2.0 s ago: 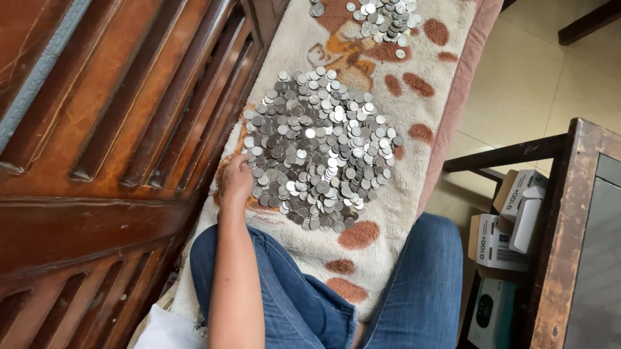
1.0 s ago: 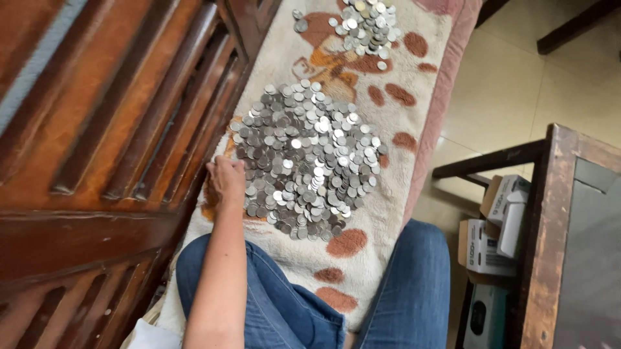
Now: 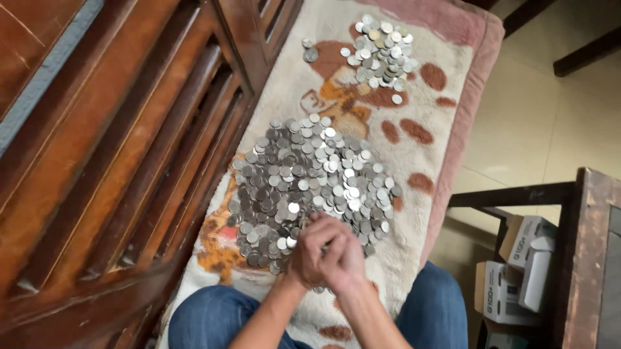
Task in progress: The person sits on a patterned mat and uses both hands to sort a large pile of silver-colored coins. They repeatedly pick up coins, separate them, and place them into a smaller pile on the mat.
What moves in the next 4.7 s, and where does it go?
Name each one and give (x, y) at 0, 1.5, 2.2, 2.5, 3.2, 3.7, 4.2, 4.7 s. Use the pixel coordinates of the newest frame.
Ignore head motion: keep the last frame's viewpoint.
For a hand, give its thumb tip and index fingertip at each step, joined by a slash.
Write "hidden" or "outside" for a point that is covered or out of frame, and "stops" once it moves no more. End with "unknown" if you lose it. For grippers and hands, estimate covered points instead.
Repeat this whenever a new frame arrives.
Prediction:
small bunch of silver coins: hidden hidden hidden (311, 213) (395, 106) hidden hidden hidden
left hand: (349, 236)/(348, 241) (295, 163)/(297, 154) (285, 191)/(289, 186) (316, 209)/(318, 199) (251, 189)/(255, 185) (247, 186)/(252, 182) (252, 194)/(251, 183) (252, 192)/(253, 181)
right hand: (333, 216)/(320, 212) (330, 200)/(327, 202) (321, 190)/(311, 192) (326, 190)/(308, 197) (403, 114)/(403, 104) (394, 197)/(392, 182) (358, 198)/(363, 184) (320, 197)/(321, 177)

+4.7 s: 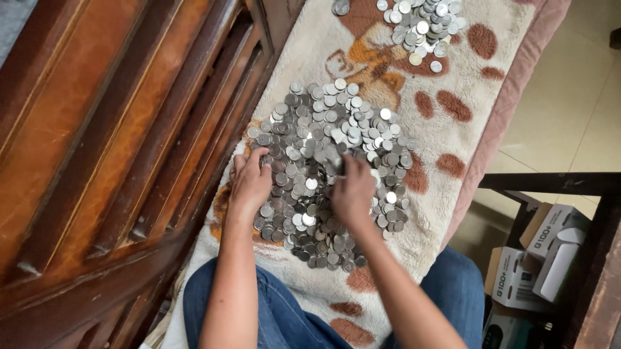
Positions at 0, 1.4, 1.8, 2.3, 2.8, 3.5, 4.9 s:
right hand: (341, 176)/(344, 154) (445, 162)/(445, 152) (406, 175)/(407, 170) (396, 175)/(404, 175) (394, 175)/(401, 172) (389, 178)/(377, 162) (407, 160)/(413, 152)

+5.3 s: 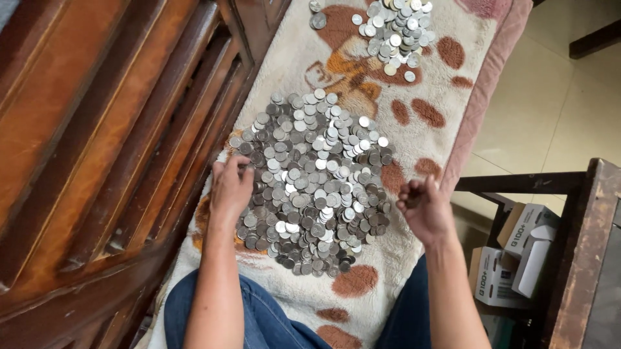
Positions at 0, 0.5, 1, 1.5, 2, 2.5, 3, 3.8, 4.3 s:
left hand: (251, 173)/(250, 165) (238, 177)/(237, 168) (241, 205)/(235, 185) (239, 343)/(243, 313) outside/(245, 344) outside/(244, 345) outside/(242, 344) outside/(246, 346) (238, 343)/(244, 346)
right hand: (430, 176)/(415, 186) (391, 184)/(385, 177) (363, 174)/(352, 148) (378, 186)/(368, 181) (404, 179)/(397, 175) (392, 216)/(378, 201) (393, 236)/(397, 221) (324, 180)/(323, 177) (327, 156)/(331, 159)

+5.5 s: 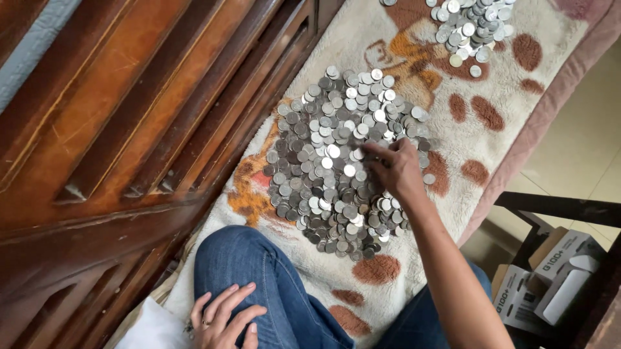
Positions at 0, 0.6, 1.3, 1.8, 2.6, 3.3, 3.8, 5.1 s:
right hand: (368, 163)/(368, 145) (391, 185)/(392, 169) (366, 204)/(366, 188) (398, 177)/(396, 159) (386, 204)/(381, 185) (386, 169)/(391, 160) (398, 164)/(402, 164) (385, 179)/(384, 179)

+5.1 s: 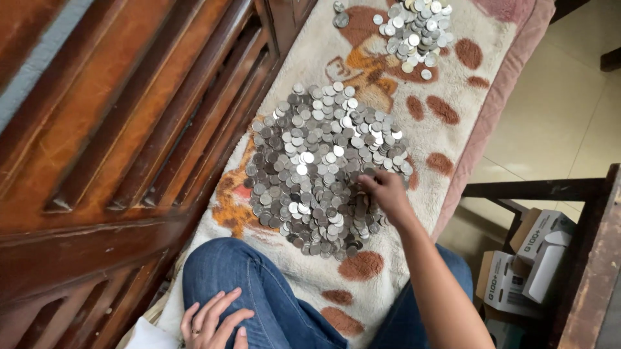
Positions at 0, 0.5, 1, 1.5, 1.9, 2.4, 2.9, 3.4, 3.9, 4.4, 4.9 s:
silver coin: hidden hidden hidden hidden hidden hidden (376, 189) (374, 196) (380, 201) (384, 214) hidden
handful of silver coins: hidden hidden hidden hidden hidden hidden hidden hidden (327, 173) (325, 179) (304, 188)
left hand: (241, 322)/(254, 313) (242, 322)/(253, 312) (241, 321)/(253, 313) (247, 311)/(249, 311) (241, 309)/(249, 313) (243, 325)/(251, 314) (307, 197)/(314, 191) (342, 184)/(342, 178) (338, 186)/(331, 174) (325, 175)/(325, 176) (303, 172)/(310, 180)
right hand: (359, 179)/(358, 180) (377, 197)/(367, 184) (362, 176)/(363, 173) (382, 152)/(376, 153) (428, 71)/(435, 60) (370, 192)/(369, 175) (371, 189)/(376, 183) (380, 192)/(383, 181) (403, 195)/(380, 183) (400, 210)/(385, 200) (356, 196)/(367, 196)

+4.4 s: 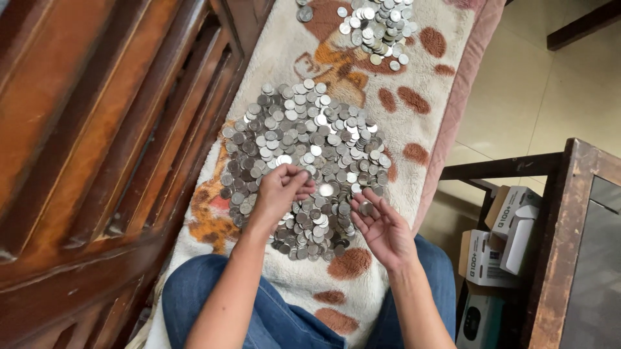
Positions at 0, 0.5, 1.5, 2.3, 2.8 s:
handful of silver coins: (304, 178) (284, 190) (285, 197) (300, 201) (288, 198)
left hand: (303, 175)/(303, 175) (280, 174)/(288, 181) (284, 179)/(290, 188) (302, 182)/(317, 182) (289, 177)/(292, 192)
right hand: (381, 202)/(365, 194) (336, 191)/(348, 190) (354, 185)/(349, 174) (355, 182)/(360, 190) (324, 164)/(326, 160)

